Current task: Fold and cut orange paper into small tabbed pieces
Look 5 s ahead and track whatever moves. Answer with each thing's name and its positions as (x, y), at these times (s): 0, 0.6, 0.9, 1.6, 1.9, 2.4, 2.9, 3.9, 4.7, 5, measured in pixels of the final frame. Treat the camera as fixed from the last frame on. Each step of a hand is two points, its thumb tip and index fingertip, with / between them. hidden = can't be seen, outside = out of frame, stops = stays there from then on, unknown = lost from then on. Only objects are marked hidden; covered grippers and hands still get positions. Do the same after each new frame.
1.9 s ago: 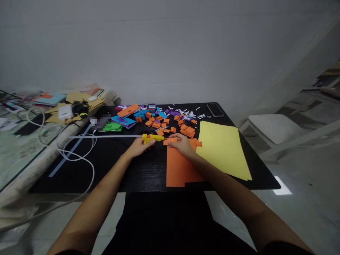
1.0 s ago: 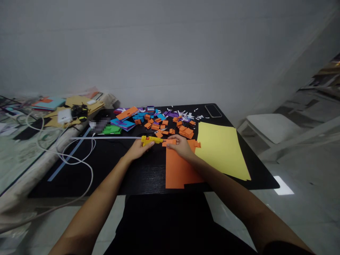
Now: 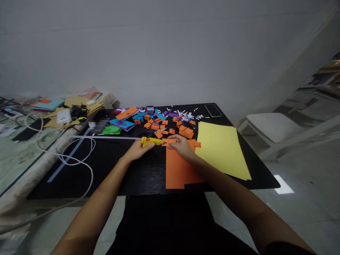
yellow hot glue gun: (151, 141) (151, 142) (150, 141) (119, 144) (115, 142) (113, 144) stops
left hand: (155, 145)/(152, 148) (155, 145)/(152, 148) (154, 144)/(150, 147) (123, 145)/(119, 153) (117, 142)/(109, 151) (151, 130)/(149, 127) (148, 125)/(146, 125) (164, 143)/(161, 139) (166, 143)/(163, 141) (165, 142)/(164, 140)

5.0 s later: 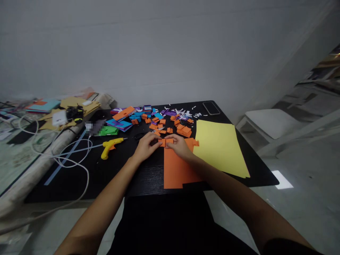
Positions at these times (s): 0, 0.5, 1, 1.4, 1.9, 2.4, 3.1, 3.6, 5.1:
left hand: (162, 142)/(162, 140) (163, 147)/(164, 142) (163, 147)/(163, 142) (163, 146)/(163, 142) (163, 144)/(162, 137) (163, 142)/(161, 142) (163, 142)/(160, 143) (163, 142)/(160, 143) (163, 143)/(158, 148)

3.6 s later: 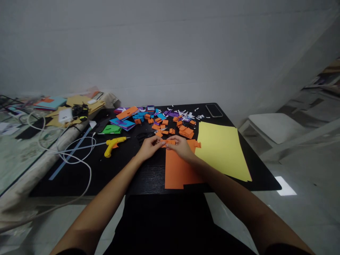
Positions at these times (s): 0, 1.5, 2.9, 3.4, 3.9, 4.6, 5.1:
folded orange paper strip: (169, 142) (168, 142) (166, 147) (163, 148) stops
right hand: (164, 144)/(167, 140) (165, 142)/(166, 140) (167, 138)/(167, 142) (163, 143)/(165, 146) stops

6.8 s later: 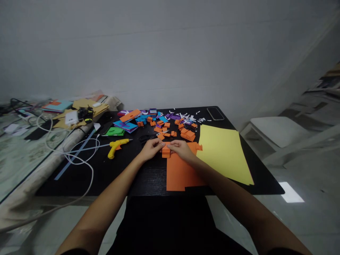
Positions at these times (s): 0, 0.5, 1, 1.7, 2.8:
left hand: (166, 143)/(161, 149) (166, 144)/(162, 149) (167, 144)/(162, 149) (168, 147)/(164, 148) (169, 150)/(167, 143)

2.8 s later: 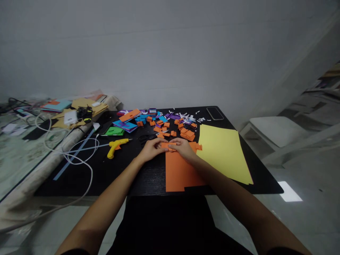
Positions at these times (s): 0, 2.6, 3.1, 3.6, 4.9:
folded orange paper strip: (168, 147) (164, 162) (164, 162) (164, 162) (172, 161)
left hand: (168, 149)/(167, 143) (106, 207)/(104, 213) unknown
right hand: (167, 145)/(170, 143) (209, 201)/(207, 212) unknown

